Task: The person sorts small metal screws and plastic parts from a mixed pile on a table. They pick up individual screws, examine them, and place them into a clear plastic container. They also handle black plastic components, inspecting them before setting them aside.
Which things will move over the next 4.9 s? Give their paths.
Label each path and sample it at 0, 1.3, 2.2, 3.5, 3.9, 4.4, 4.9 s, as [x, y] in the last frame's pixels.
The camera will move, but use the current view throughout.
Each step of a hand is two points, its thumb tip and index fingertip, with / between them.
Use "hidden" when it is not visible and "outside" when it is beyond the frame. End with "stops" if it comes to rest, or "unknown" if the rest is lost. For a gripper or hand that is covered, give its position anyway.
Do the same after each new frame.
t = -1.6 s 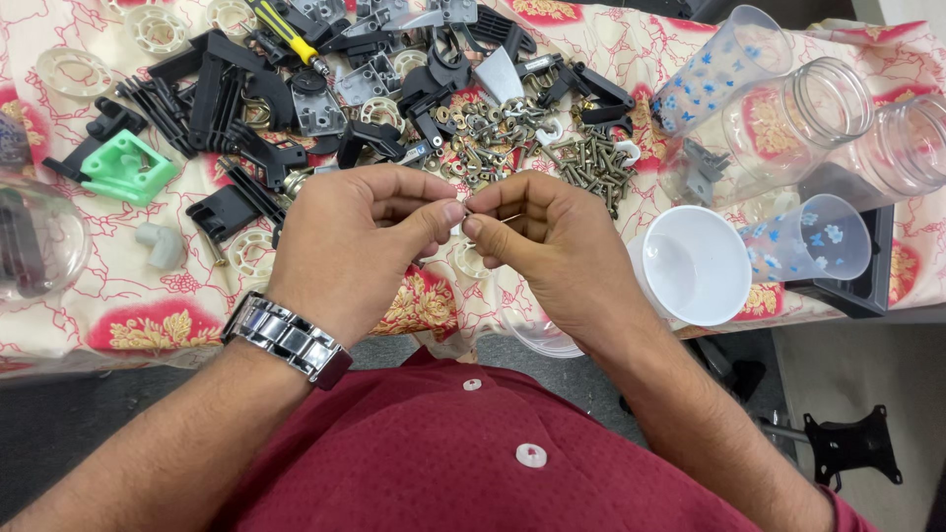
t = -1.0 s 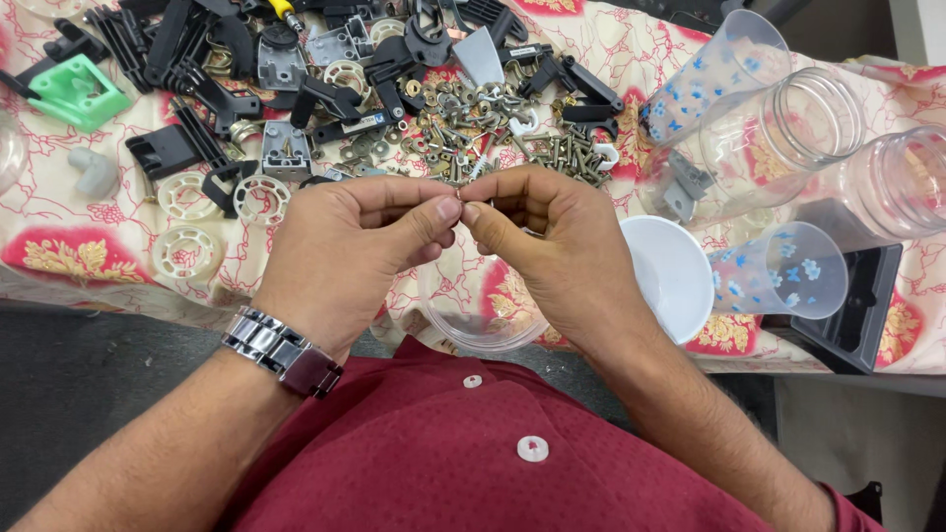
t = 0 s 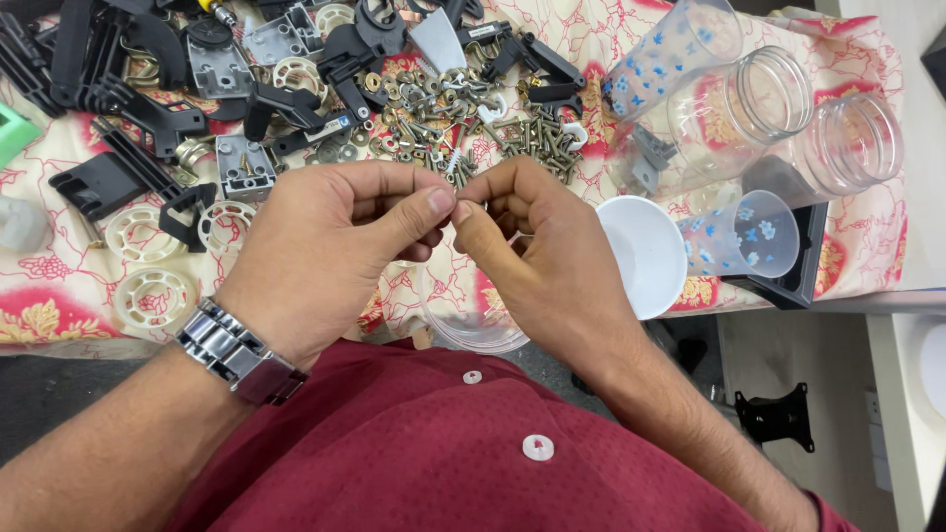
long metal screw: [455, 199] [460, 195] [477, 175] [471, 176] stops
left hand: [438, 200]/[452, 196] [436, 177]/[450, 185] [459, 174]/[472, 179] [457, 177]/[470, 156] [452, 186]/[458, 170] [452, 174]/[463, 166] [437, 174]/[449, 167]
right hand: [463, 212]/[471, 208] [458, 214]/[474, 194] [479, 180]/[476, 197] [478, 194]/[483, 180] [477, 178]/[474, 188] [470, 190]/[472, 188] [468, 202]/[474, 180]

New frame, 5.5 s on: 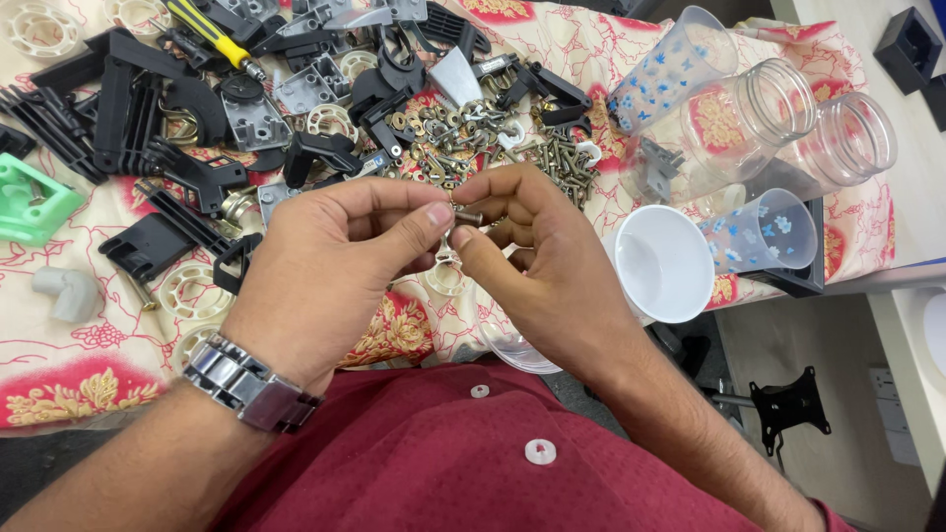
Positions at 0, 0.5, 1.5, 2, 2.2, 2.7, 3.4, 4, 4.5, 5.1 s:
left hand: [435, 215]/[446, 206] [443, 218]/[456, 209] [454, 223]/[471, 222] [452, 218]/[464, 213] [456, 219]/[471, 217] [451, 217]/[466, 216] [451, 213]/[460, 210] [447, 214]/[459, 211] [440, 219]/[453, 210] [447, 219]/[460, 213]
right hand: [467, 238]/[470, 208] [484, 215]/[473, 217] [478, 213]/[473, 243] [475, 226]/[480, 228] [477, 221]/[478, 261] [477, 221]/[475, 218] [481, 202]/[475, 222] [470, 217]/[469, 220] [471, 219]/[467, 211] [482, 206]/[474, 220]

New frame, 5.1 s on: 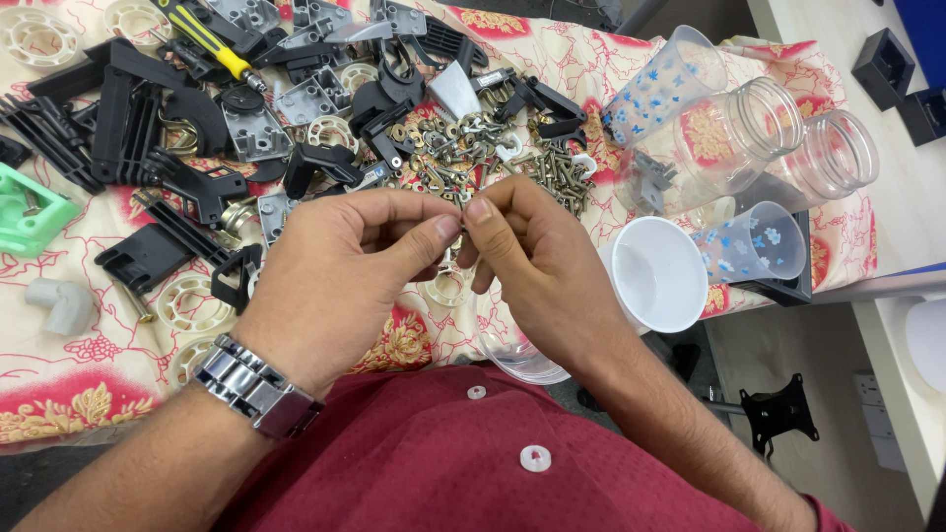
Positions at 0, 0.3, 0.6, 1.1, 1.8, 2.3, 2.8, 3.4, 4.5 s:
right hand: [479, 214]/[472, 227] [470, 226]/[468, 235] [489, 206]/[470, 251] [482, 209]/[465, 274] [493, 200]/[476, 254] [486, 209]/[473, 265] [476, 218]/[460, 255] [483, 213]/[473, 253] [471, 210]/[462, 234]

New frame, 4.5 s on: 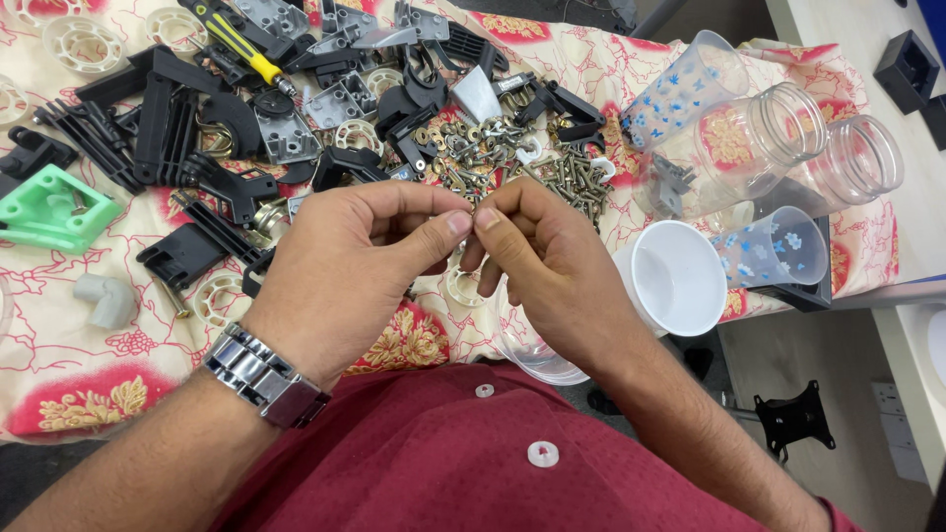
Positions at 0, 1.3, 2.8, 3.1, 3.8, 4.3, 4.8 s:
long metal screw: [473, 219] [484, 225] [451, 253] [451, 243] [476, 227] [461, 232] [453, 235]
small metal nut: hidden hidden [476, 253] [470, 231] [481, 223] [478, 222] hidden
left hand: [460, 225]/[469, 219] [469, 235]/[480, 222] [467, 266]/[469, 222] [461, 256]/[463, 217] [474, 244]/[486, 213] [471, 244]/[478, 210] [467, 244]/[474, 201]
right hand: [487, 211]/[477, 235] [497, 202]/[484, 238] [492, 210]/[466, 277] [490, 217]/[472, 260] [502, 215]/[485, 246] [498, 217]/[483, 251] [499, 218]/[483, 253]

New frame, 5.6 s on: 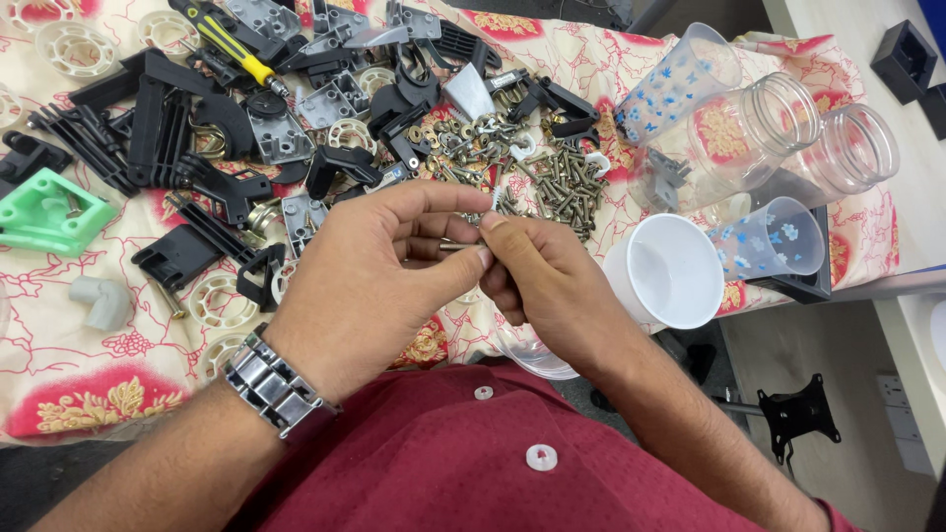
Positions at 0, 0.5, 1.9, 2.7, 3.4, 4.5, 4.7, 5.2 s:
long metal screw: [461, 247] [457, 244] [466, 254] [466, 256] [468, 258] [242, 255] [151, 216] [54, 155]
small metal nut: hidden hidden hidden hidden [468, 226] [213, 269] [93, 240] hidden
left hand: [479, 257]/[489, 210] [476, 256]/[484, 201] [484, 267]/[489, 203] [488, 269]/[491, 207] [458, 234]/[462, 220] [208, 306]/[236, 250] [78, 296]/[131, 199] outside
right hand: [496, 217]/[490, 274] [492, 222]/[485, 263] [496, 213]/[476, 272] [497, 220]/[478, 269] [486, 245]/[461, 249] [280, 223]/[268, 222] [223, 173]/[203, 167] [73, 145]/[57, 140]

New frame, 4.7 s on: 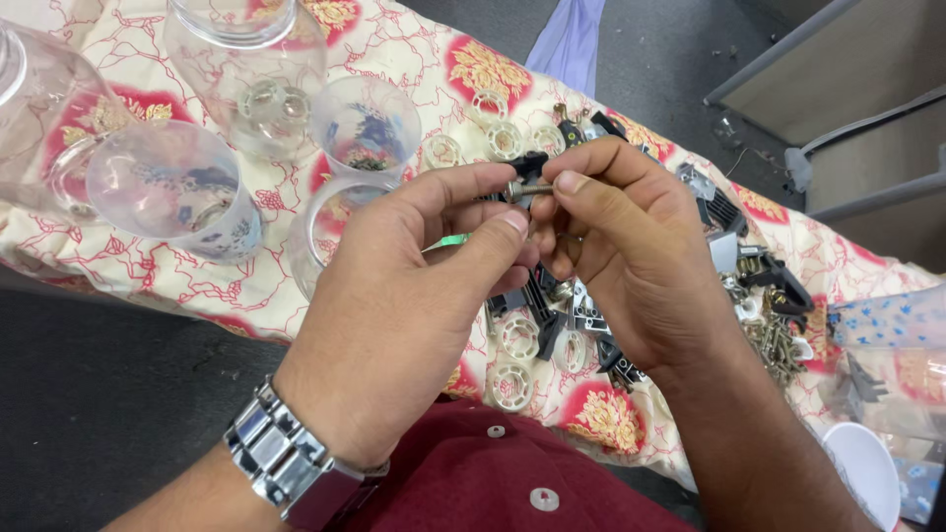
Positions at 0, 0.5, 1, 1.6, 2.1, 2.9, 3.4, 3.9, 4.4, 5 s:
long metal screw: [532, 189] [475, 137] [577, 193] [647, 231] hidden hidden hidden hidden hidden hidden
short metal screw: hidden hidden hidden hidden hidden hidden [701, 329] [696, 306] [610, 268] [643, 280]
left hand: [516, 217]/[524, 176] [447, 166]/[469, 150] [525, 194]/[546, 189] [606, 285]/[610, 282] [613, 266]/[620, 261] [558, 281]/[568, 282] [606, 307]/[617, 310] [608, 327]/[615, 325] [561, 300]/[548, 282] [595, 313]/[599, 302]
right hand: [576, 180]/[560, 172] [494, 135]/[478, 129] [541, 166]/[522, 167] [663, 234]/[651, 226] [680, 300]/[679, 288] [704, 351]/[705, 333] [696, 348]/[692, 321] [701, 323]/[687, 300] [623, 286]/[609, 262] [649, 296]/[642, 281]

